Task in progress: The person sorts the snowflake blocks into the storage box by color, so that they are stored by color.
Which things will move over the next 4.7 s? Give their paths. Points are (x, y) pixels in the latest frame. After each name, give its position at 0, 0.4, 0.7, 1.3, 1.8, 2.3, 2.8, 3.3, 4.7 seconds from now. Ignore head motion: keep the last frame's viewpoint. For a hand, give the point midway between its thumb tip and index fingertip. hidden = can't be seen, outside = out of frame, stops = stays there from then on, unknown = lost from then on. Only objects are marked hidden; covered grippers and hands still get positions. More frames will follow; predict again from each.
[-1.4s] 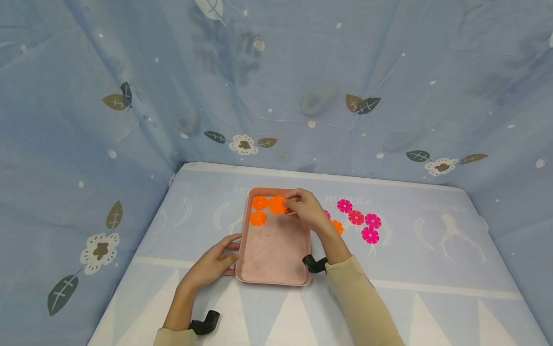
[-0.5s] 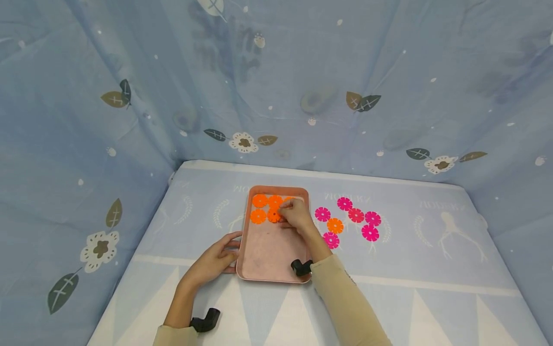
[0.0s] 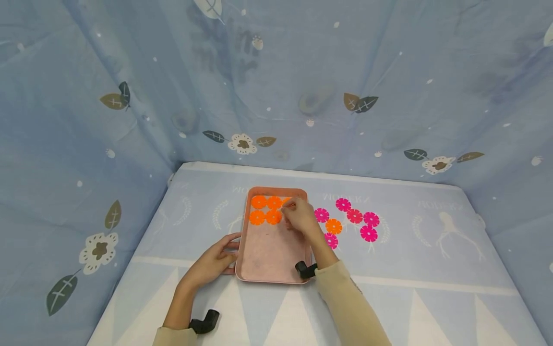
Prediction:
right hand: (280, 208) (291, 204) (305, 206) (326, 212) (335, 216) (335, 221) (332, 224) (333, 225) (339, 220)

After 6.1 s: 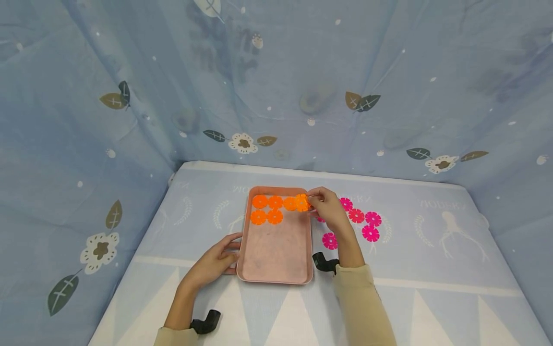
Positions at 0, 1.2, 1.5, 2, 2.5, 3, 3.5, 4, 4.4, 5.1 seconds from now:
orange snowflake block: (302, 203) (292, 219) stops
right hand: (305, 197) (297, 204) (303, 201) (314, 206) (325, 213) (330, 229) (330, 238) (329, 241) (332, 238) (335, 235)

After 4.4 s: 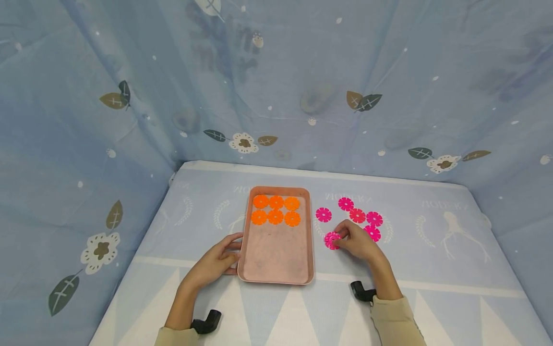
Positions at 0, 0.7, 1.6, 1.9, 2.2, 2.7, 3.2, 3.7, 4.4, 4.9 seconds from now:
pink snowflake block: (333, 240) (334, 240) (333, 234) (323, 229) (312, 225) (290, 217) (264, 223) (258, 234) (257, 239) (257, 239)
right hand: (333, 238) (336, 235) (334, 228) (325, 224) (314, 219) (290, 210) (265, 216) (257, 227) (260, 228) (278, 218)

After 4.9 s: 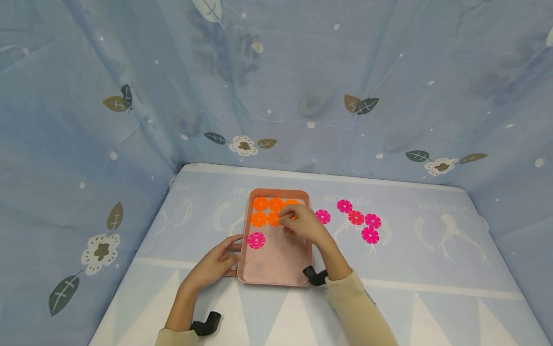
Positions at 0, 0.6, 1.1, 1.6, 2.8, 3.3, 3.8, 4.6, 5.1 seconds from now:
pink snowflake block: (372, 221) (372, 221) (372, 221) (372, 221) (372, 221) (372, 221) (373, 220) (362, 214) (344, 214)
right hand: (277, 220) (304, 224) (332, 227) (358, 225) (375, 221) (377, 222) (380, 219) (369, 209) (350, 210)

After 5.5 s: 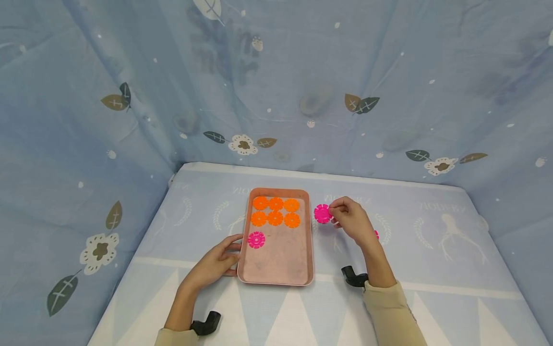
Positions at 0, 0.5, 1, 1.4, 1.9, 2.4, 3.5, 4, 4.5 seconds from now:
pink snowflake block: (323, 213) (293, 209) (273, 222) (274, 234) (274, 237) stops
right hand: (329, 209) (297, 203) (276, 216) (275, 226) (277, 230) (288, 219) (340, 218) (362, 224) (374, 226)

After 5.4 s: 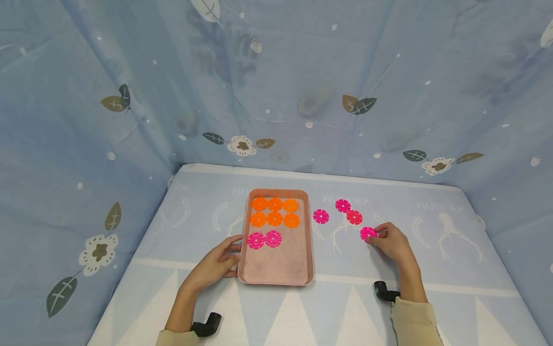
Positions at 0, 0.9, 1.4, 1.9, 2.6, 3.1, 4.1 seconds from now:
pink snowflake block: (368, 235) (366, 234) (356, 227) (335, 217) (296, 214) (288, 232) (290, 240)
right hand: (371, 236) (371, 230) (361, 222) (339, 213) (299, 208) (288, 225) (296, 217)

